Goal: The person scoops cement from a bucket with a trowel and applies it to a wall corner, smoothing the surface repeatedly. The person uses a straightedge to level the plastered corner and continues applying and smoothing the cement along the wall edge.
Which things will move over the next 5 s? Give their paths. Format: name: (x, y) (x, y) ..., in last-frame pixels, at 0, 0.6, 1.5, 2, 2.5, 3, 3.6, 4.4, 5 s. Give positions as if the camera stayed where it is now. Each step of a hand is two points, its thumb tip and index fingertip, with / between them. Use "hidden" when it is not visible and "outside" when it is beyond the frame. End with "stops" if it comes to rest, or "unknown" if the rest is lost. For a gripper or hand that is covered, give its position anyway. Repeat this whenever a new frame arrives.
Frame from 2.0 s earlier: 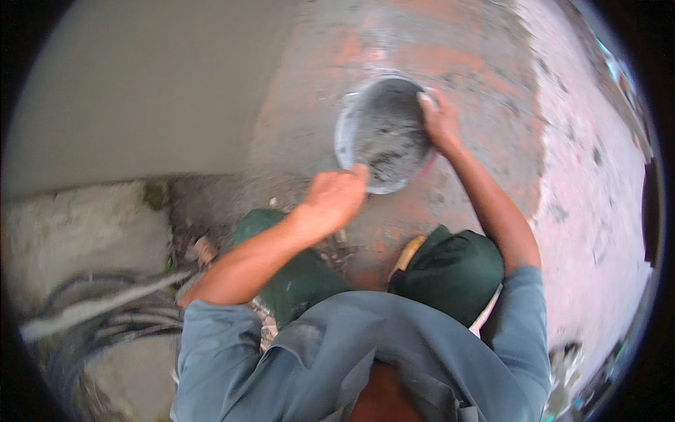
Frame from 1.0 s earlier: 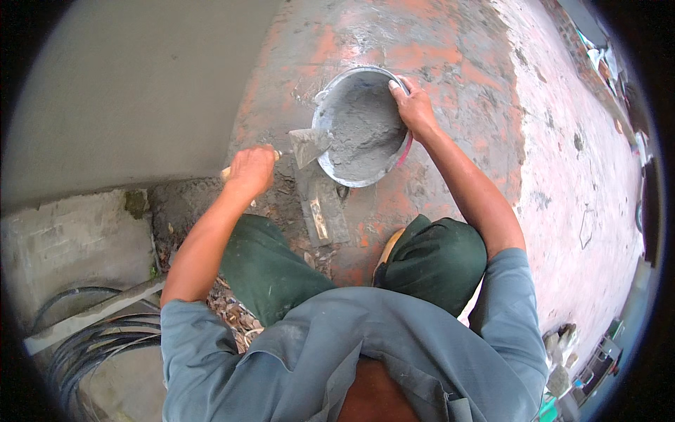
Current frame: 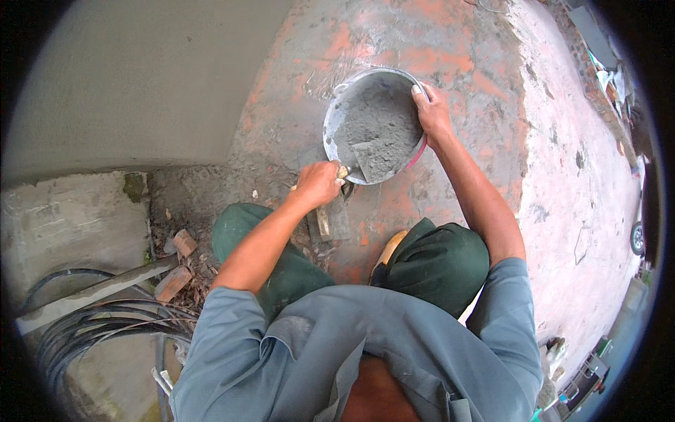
pointed steel trowel with wooden handle: (363, 160) (375, 146) (212, 191) (168, 217) (174, 186) (170, 173) (142, 177) (98, 173) (61, 167)
gray bucket of cement: (374, 126) (405, 133) stops
left hand: (341, 181)/(335, 172) (357, 170)/(350, 162) (216, 230)/(206, 222) (189, 242)/(184, 240) (194, 198)/(192, 201) (185, 176)/(183, 177) (156, 177)/(156, 179) (109, 171)/(113, 172) (69, 164)/(75, 166)
right hand: (414, 88)/(411, 83) (467, 120)/(449, 124) (494, 121)/(487, 125) (530, 148)/(527, 156) (561, 200)/(562, 208) (548, 227)/(549, 235) (526, 202)/(523, 205) (507, 173)/(501, 173) (500, 166)/(493, 165)

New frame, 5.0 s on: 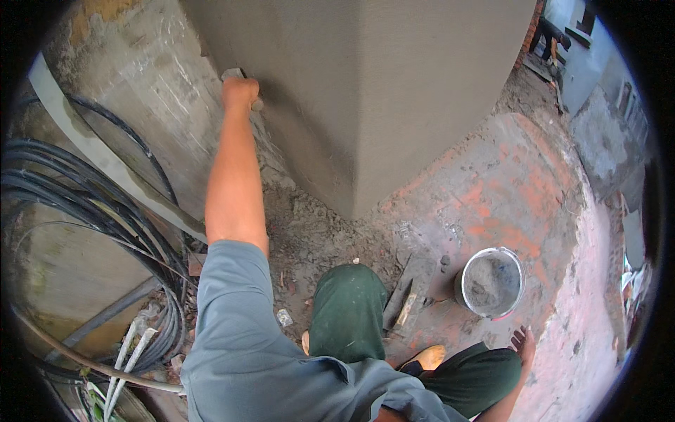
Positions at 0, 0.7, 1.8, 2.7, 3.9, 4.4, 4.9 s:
pointed steel trowel with wooden handle: (237, 77) (219, 90) (261, 191) (280, 179) (418, 244) (446, 274) (463, 266)
gray bucket of cement: (489, 283) (489, 283) (489, 283) (489, 283) (477, 265) (469, 257) (471, 258)
left hand: (247, 85)/(247, 93) (215, 80)/(211, 81) (264, 210)/(260, 206) (301, 203)/(294, 198) (397, 244)/(391, 233) (440, 277)/(428, 273) (449, 268)/(435, 269)
right hand: (530, 327)/(522, 327) (539, 290)/(537, 289) (545, 325)/(544, 330) (529, 309)/(529, 314) (509, 254)/(506, 252) (503, 235)/(500, 231) (511, 240)/(503, 242)

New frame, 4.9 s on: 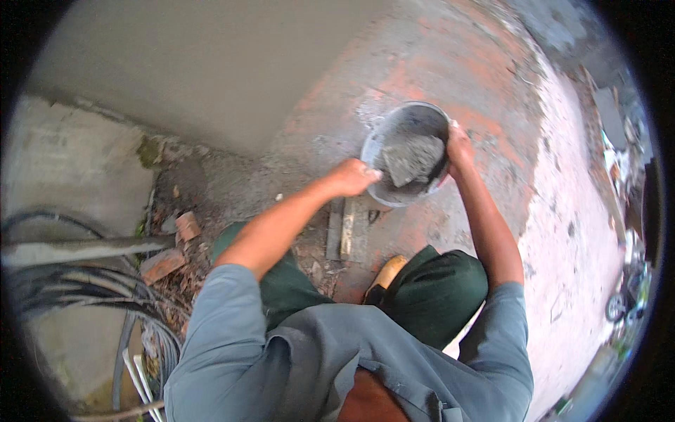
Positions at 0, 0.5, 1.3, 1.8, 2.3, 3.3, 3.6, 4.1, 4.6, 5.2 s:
pointed steel trowel with wooden handle: (399, 167) (322, 141) (221, 186) (222, 157) (179, 142) (218, 172) (238, 163) (186, 136) (144, 123) (240, 158)
gray bucket of cement: (407, 154) (418, 154) (427, 155) (431, 156) (429, 155) (432, 157) (432, 159) (427, 157) stops
left hand: (379, 175)/(365, 180) (301, 159)/(290, 169) (235, 209)/(228, 210) (241, 166)/(233, 169) (200, 148)/(192, 151) (240, 180)/(238, 183) (257, 164)/(253, 167) (213, 139)/(205, 145) (175, 128)/(170, 131) (258, 159)/(257, 162)
right hand: (454, 122)/(445, 126) (469, 129)/(455, 132) (478, 133)/(472, 141) (481, 137)/(477, 142) (481, 140)/(472, 143) (482, 144)/(475, 146) (483, 146)/(476, 150) (480, 142)/(469, 143) (476, 135)/(464, 137) (476, 139)/(466, 140)

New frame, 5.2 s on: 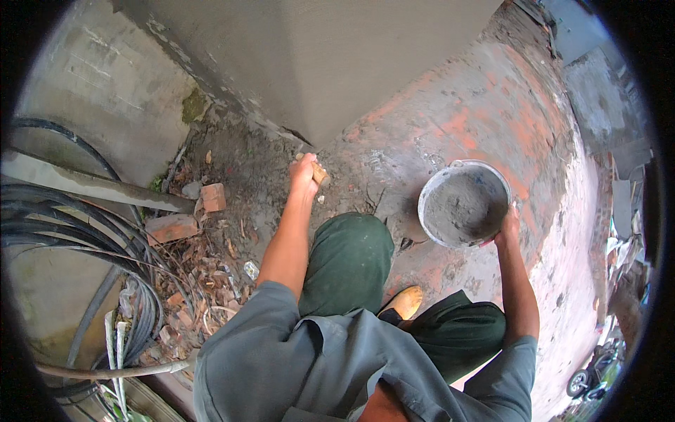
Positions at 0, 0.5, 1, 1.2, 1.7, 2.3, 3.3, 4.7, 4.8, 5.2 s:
pointed steel trowel with wooden handle: (296, 148) (268, 92) (368, 129) (449, 218) (436, 195) (426, 212) (434, 191) (172, 108) (163, 91) (152, 48)
gray bucket of cement: (464, 205) (462, 201) (456, 198) (456, 198) (454, 198) (449, 196) (451, 195) (462, 196) stops
left hand: (314, 154)/(312, 158) (308, 115)/(292, 118) (390, 199)/(379, 182) (420, 232)/(414, 218) (410, 203)/(402, 185) (407, 219)/(390, 216) (416, 198)/(403, 208) (187, 130)/(193, 136) (177, 110)/(184, 117) (164, 62)/(173, 68)
right hand: (513, 202)/(504, 199) (511, 195)/(499, 194) (502, 189)/(497, 186) (497, 187)/(496, 184) (491, 178)/(490, 175) (484, 169)/(483, 165) (491, 179)/(489, 176) (508, 189)/(501, 187) stops

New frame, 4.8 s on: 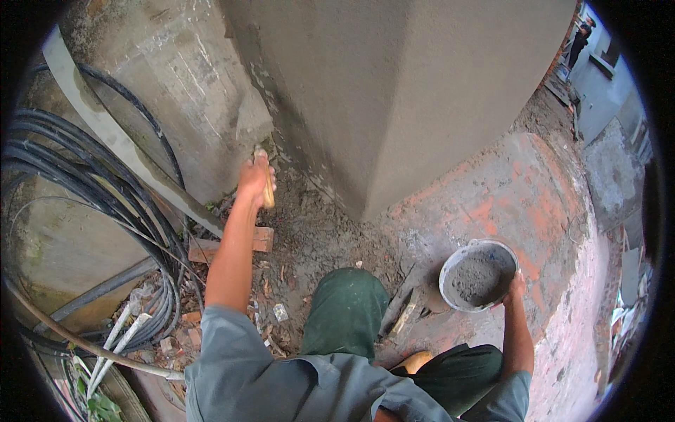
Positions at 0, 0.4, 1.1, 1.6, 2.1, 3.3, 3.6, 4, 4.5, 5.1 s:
pointed steel trowel with wooden handle: (255, 132) (251, 88) (247, 51) outside outside outside (260, 61) (308, 90) outside (469, 240)
left hand: (264, 153)/(267, 161) (259, 106)/(263, 114) (255, 58)/(259, 61) outside (233, 1)/(240, 2) outside (267, 77)/(270, 76) (325, 101)/(321, 102) outside (449, 275)/(448, 252)

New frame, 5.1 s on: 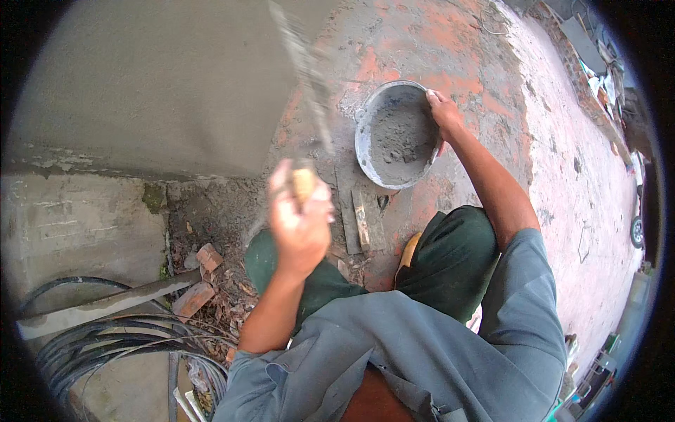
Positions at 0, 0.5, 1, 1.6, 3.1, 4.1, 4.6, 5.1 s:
pointed steel trowel with wooden handle: (314, 132) (373, 133) (325, 163) (354, 140) (232, 223) (166, 190) (148, 181) (119, 177)
gray bucket of cement: (399, 135) (398, 133) (401, 131) (383, 138) (419, 130) (420, 128) (415, 128) (407, 128)
left hand: (320, 188)/(301, 164) (363, 164)/(357, 163) (300, 180)/(298, 169) (331, 148)/(319, 146) (231, 245)/(239, 248) (177, 188)/(181, 189) (163, 195)/(162, 192) (122, 175)/(125, 175)
right hand: (429, 93)/(428, 90) (426, 91)/(426, 89) (431, 93)/(431, 93) (399, 95)/(401, 89) (453, 97)/(447, 96) (453, 95)/(452, 93) (449, 96)/(443, 93) (442, 94)/(434, 94)

